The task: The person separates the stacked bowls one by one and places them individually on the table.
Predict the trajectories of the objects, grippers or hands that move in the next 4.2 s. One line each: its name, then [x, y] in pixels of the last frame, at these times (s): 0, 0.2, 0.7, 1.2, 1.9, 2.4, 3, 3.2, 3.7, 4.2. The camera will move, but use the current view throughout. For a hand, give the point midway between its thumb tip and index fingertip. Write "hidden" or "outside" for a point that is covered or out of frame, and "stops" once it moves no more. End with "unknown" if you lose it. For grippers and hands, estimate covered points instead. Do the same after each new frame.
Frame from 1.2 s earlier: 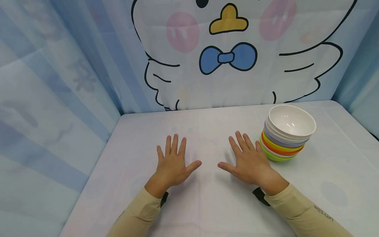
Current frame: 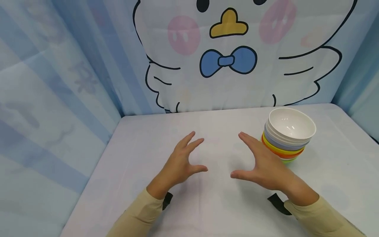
left hand: [206, 154] [212, 154] [230, 152] [251, 144] [269, 124] [276, 120] [288, 123] [290, 124] [287, 120] [285, 116]
right hand: [234, 152] [244, 152] [286, 145] [313, 134] [295, 134] stops

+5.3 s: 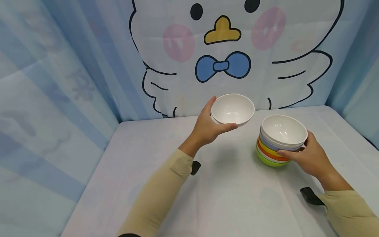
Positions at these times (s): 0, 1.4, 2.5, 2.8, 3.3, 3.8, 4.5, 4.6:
white bowl: [233, 110] [183, 116] [175, 121] [175, 122] [176, 124] stops
left hand: [227, 111] [180, 117] [173, 121] [174, 122] [173, 125] [172, 126] [186, 114] [193, 112]

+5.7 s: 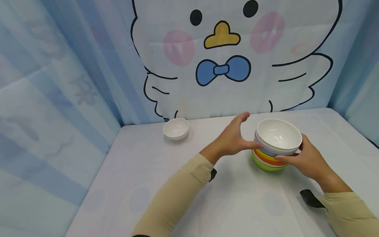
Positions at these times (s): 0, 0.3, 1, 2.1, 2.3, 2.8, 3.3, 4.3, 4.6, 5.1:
white bowl: [279, 134] [279, 134] [280, 135] [272, 122] [265, 117] [237, 113] [216, 114] [205, 121] stops
left hand: [257, 129] [270, 130] [273, 131] [265, 120] [259, 116] [233, 112] [213, 115] [203, 121] [203, 123] [203, 124]

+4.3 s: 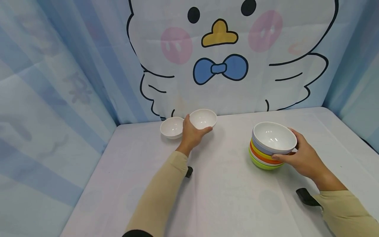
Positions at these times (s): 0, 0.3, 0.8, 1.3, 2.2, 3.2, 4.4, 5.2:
left hand: [201, 120] [201, 122] [201, 124] [200, 124] [200, 125] [200, 126] [198, 127] [221, 130]

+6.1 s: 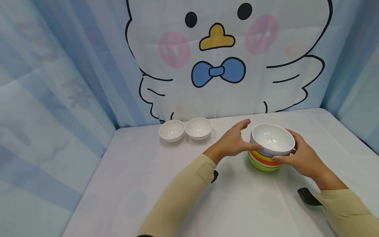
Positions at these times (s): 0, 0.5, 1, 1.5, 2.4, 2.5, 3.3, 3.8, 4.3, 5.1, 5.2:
white bowl: [273, 138] [273, 138] [274, 138] [272, 133] [223, 135] [216, 135] [174, 142] [168, 149] [167, 153] stops
left hand: [257, 132] [266, 134] [268, 135] [265, 130] [219, 134] [212, 135] [172, 142] [166, 147] [165, 151] stops

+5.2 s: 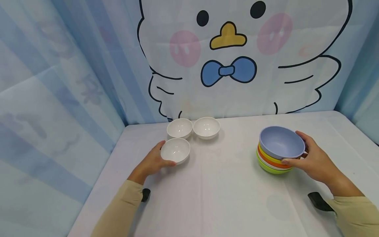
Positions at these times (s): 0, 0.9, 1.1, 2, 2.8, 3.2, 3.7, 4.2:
left hand: [172, 151] [182, 138] [197, 138] [256, 141] [273, 141] [274, 141] [273, 139] [271, 133]
right hand: [288, 144] [288, 147] [287, 150] [283, 153] stops

